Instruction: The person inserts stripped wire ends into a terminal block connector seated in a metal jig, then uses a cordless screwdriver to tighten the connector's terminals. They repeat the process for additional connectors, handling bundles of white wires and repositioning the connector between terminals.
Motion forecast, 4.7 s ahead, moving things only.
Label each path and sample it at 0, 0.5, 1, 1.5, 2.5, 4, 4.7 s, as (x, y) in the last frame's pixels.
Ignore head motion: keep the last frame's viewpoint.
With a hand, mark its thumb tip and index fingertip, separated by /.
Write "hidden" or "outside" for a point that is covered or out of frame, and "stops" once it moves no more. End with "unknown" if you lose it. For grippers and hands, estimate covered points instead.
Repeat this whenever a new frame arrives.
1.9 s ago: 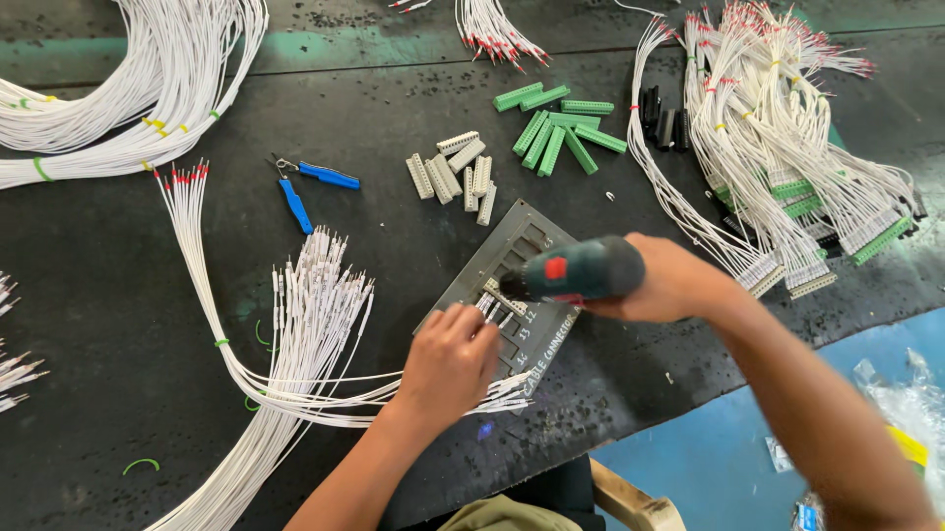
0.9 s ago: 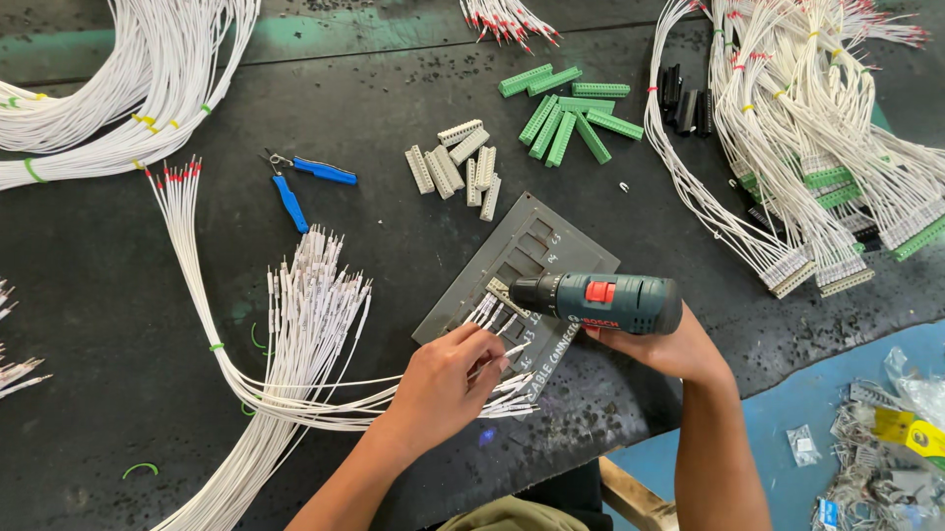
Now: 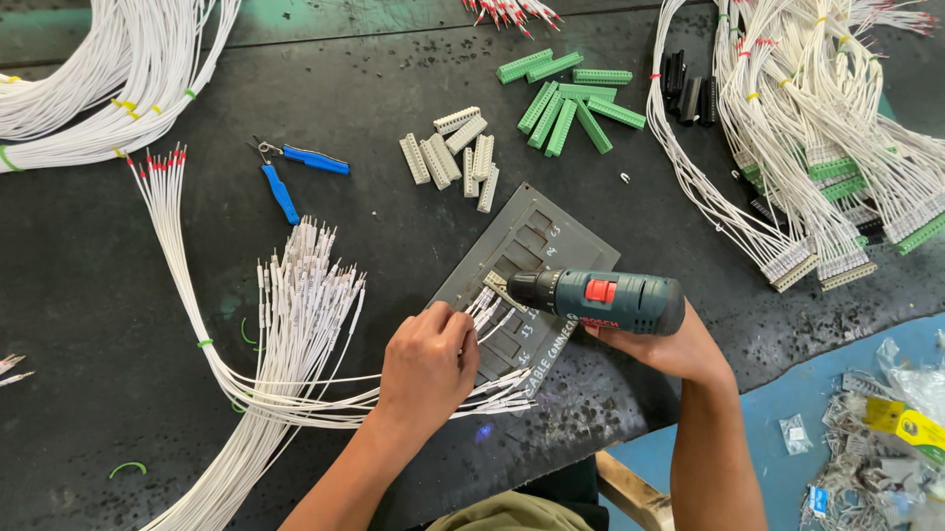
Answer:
teal cordless screwdriver: (598, 298) (598, 299) (601, 304) (599, 305) (611, 286) (625, 300) (630, 305)
white wire bundle with red tips and green tie: (229, 378) (226, 378) (224, 383) (223, 383) (251, 374) (259, 377) (261, 379)
left hand: (471, 334)/(463, 338) (472, 332)/(462, 338) (475, 328)/(466, 337) (476, 325)/(467, 334) (498, 316)/(491, 325) (517, 360)/(511, 357) (513, 360)/(506, 354)
right hand: (596, 336)/(596, 313) (597, 338)/(596, 313) (596, 343)/(599, 316) (594, 342)/(596, 317) (626, 326)/(615, 294) (621, 339)/(619, 311) (626, 342)/(626, 315)

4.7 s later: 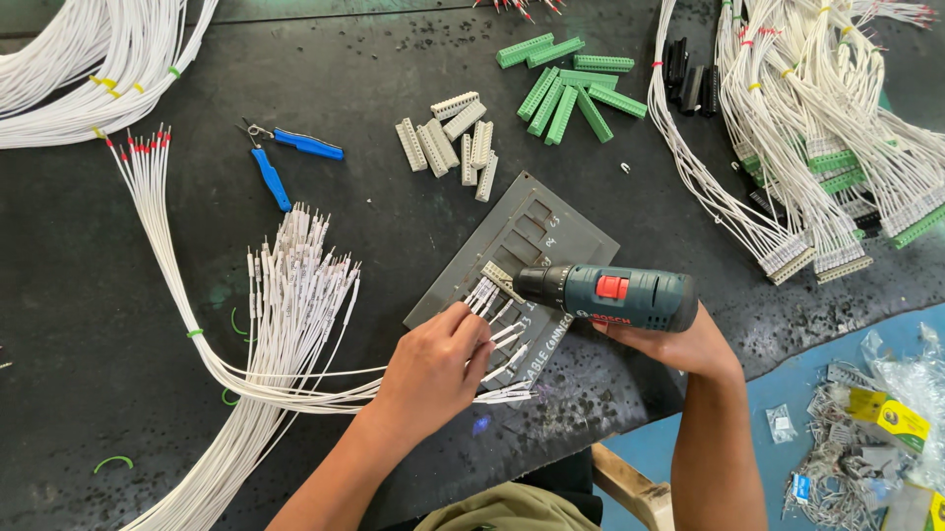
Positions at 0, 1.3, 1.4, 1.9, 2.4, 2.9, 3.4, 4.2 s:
teal cordless screwdriver: (610, 295) (614, 300) (616, 302) (621, 305) (619, 306) (620, 308) (647, 317) (676, 385)
white wire bundle with red tips and green tie: (222, 369) (222, 371) (222, 373) (222, 375) (224, 376) (230, 375) (241, 374) (234, 407)
left hand: (488, 350)/(480, 345) (483, 333)/(478, 335) (485, 335)/(478, 339) (490, 331)/(481, 340) (486, 328)/(480, 334) (494, 326)/(486, 334) (499, 323)/(491, 330) (500, 358)/(494, 364)
right hand: (605, 333)/(606, 305) (609, 339)/(610, 307) (610, 340)/(611, 307) (614, 342)/(614, 309) (611, 342)/(612, 307) (610, 346)/(611, 316) (631, 360)/(628, 335) (661, 419)/(674, 381)

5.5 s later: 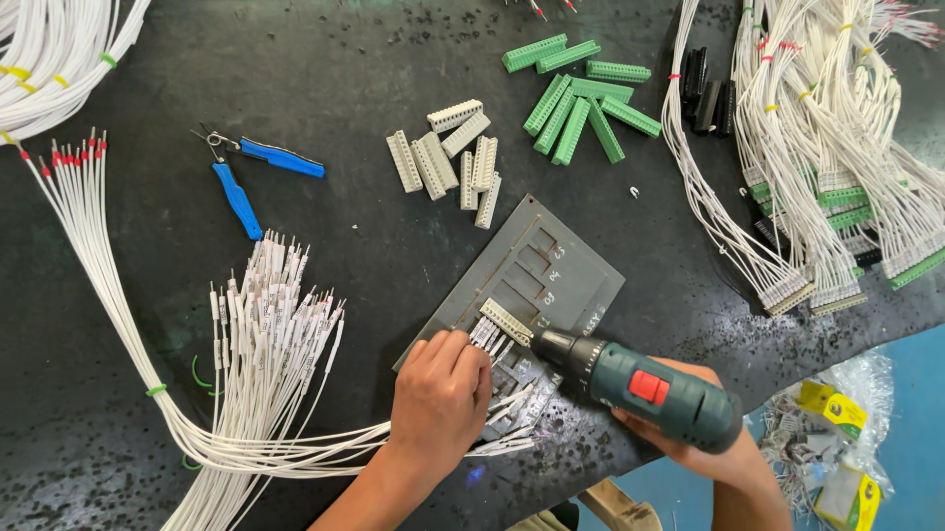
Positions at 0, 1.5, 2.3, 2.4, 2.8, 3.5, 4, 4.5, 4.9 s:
teal cordless screwdriver: (641, 388) (597, 349) (571, 305) (565, 302) (558, 307) (567, 315) (594, 318) (610, 313) (608, 314)
white wire bundle with red tips and green tie: (186, 431) (195, 424) (163, 395) (159, 398) (148, 404) (162, 417) (177, 410) stops
left hand: (483, 369)/(477, 375) (489, 356)/(483, 363) (452, 323)/(447, 314) (447, 323)/(441, 315) (429, 319)/(427, 322) (476, 388)/(464, 374) (481, 393)/(469, 393) (511, 394)/(502, 387) (484, 371)/(476, 372)
right hand: (619, 417)/(626, 393) (650, 380)/(615, 319) (572, 347)/(567, 316) (564, 348)/(560, 318) (556, 351)/(553, 320) (565, 357)/(562, 329) (589, 359)/(588, 331) (603, 352)/(605, 323) (602, 352)/(603, 323)

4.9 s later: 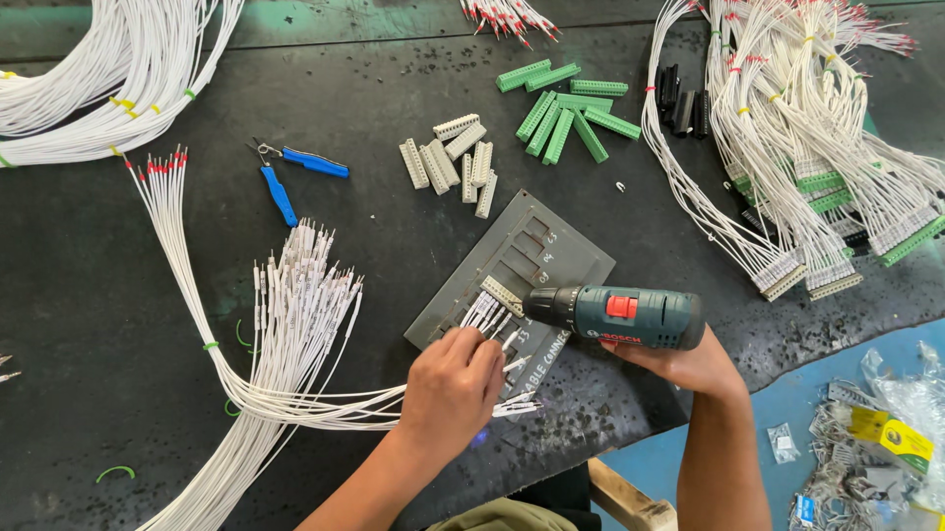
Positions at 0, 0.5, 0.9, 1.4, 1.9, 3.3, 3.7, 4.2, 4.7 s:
teal cordless screwdriver: (619, 314) (615, 319) (616, 322) (616, 323) (617, 319) (556, 268) (561, 266) (585, 284) (584, 294)
left hand: (500, 360)/(492, 360) (475, 360)/(473, 357) (452, 321)/(444, 330) (452, 316)/(445, 324) (464, 306)/(465, 301) (471, 327)/(495, 301) (463, 319)/(494, 288) (505, 374)/(497, 365) (493, 371)/(490, 365)
right hand: (616, 352)/(614, 323) (608, 357)/(610, 325) (609, 359)/(610, 324) (608, 359)/(609, 323) (608, 357)/(606, 329) (582, 308)/(591, 276) (579, 312)/(580, 282) (582, 325)/(581, 300) (579, 331)/(579, 305)

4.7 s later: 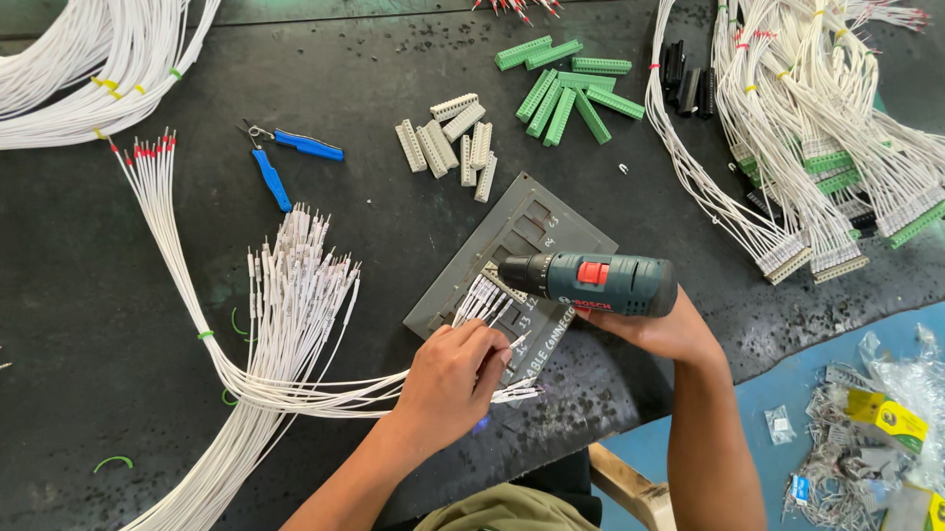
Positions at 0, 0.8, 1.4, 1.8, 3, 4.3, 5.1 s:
teal cordless screwdriver: (592, 280) (582, 284) (577, 281) (572, 281) (575, 286) (601, 313) (637, 323)
left hand: (502, 358)/(499, 353) (478, 362)/(487, 345) (480, 339)/(477, 336) (479, 332)/(474, 337) (488, 330)/(486, 328) (491, 347)/(490, 338) (505, 397)/(495, 393)
right hand: (587, 318)/(588, 291) (579, 324)/(579, 297) (578, 322)/(577, 296) (572, 322)/(570, 298) (575, 326)/(574, 305) (649, 340)/(632, 308) (632, 358)/(627, 335)

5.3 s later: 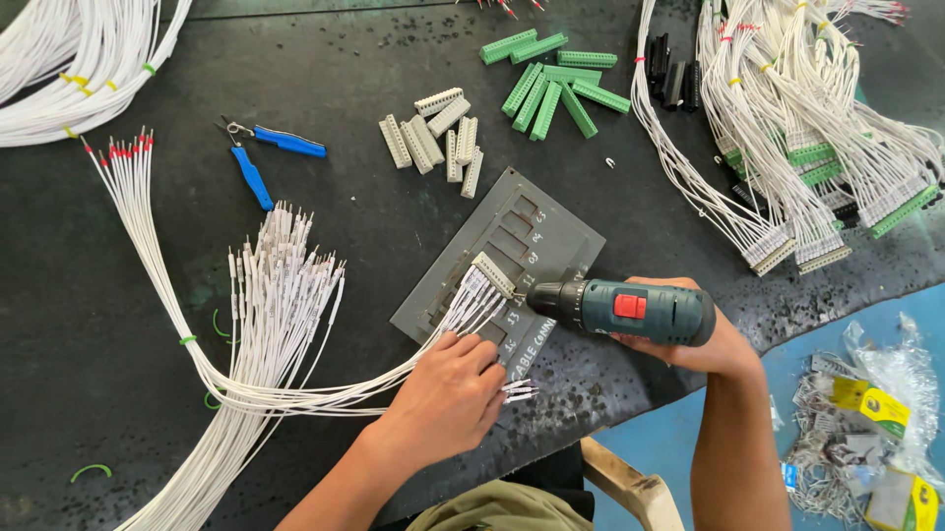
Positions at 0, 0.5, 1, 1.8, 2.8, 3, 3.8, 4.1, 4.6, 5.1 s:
teal cordless screwdriver: (626, 310) (623, 309) (604, 300) (600, 303) (600, 307) (600, 307) (585, 303) (583, 305) (591, 316) (591, 317)
white wire bundle with red tips and green tie: (216, 379) (217, 376) (219, 376) (213, 381) (211, 384) (212, 383) (200, 382) (197, 383) (196, 392) (195, 391)
left hand: (500, 397)/(488, 391) (498, 332)/(495, 273) (488, 323)/(468, 243) (501, 398)/(492, 389) (484, 357)/(474, 359) (481, 352)/(471, 356) (457, 325)/(446, 329) (456, 309)/(444, 314) (456, 325)/(444, 335) (456, 321)/(448, 332)
right hand: (622, 346)/(617, 322) (622, 348)/(618, 322) (598, 338)/(596, 314) (594, 342)/(594, 314) (592, 341)/(593, 315) (591, 341)/(593, 315) (579, 341)/(580, 314) (580, 344)/(577, 316) (581, 351)/(585, 326) (579, 352)/(583, 329)

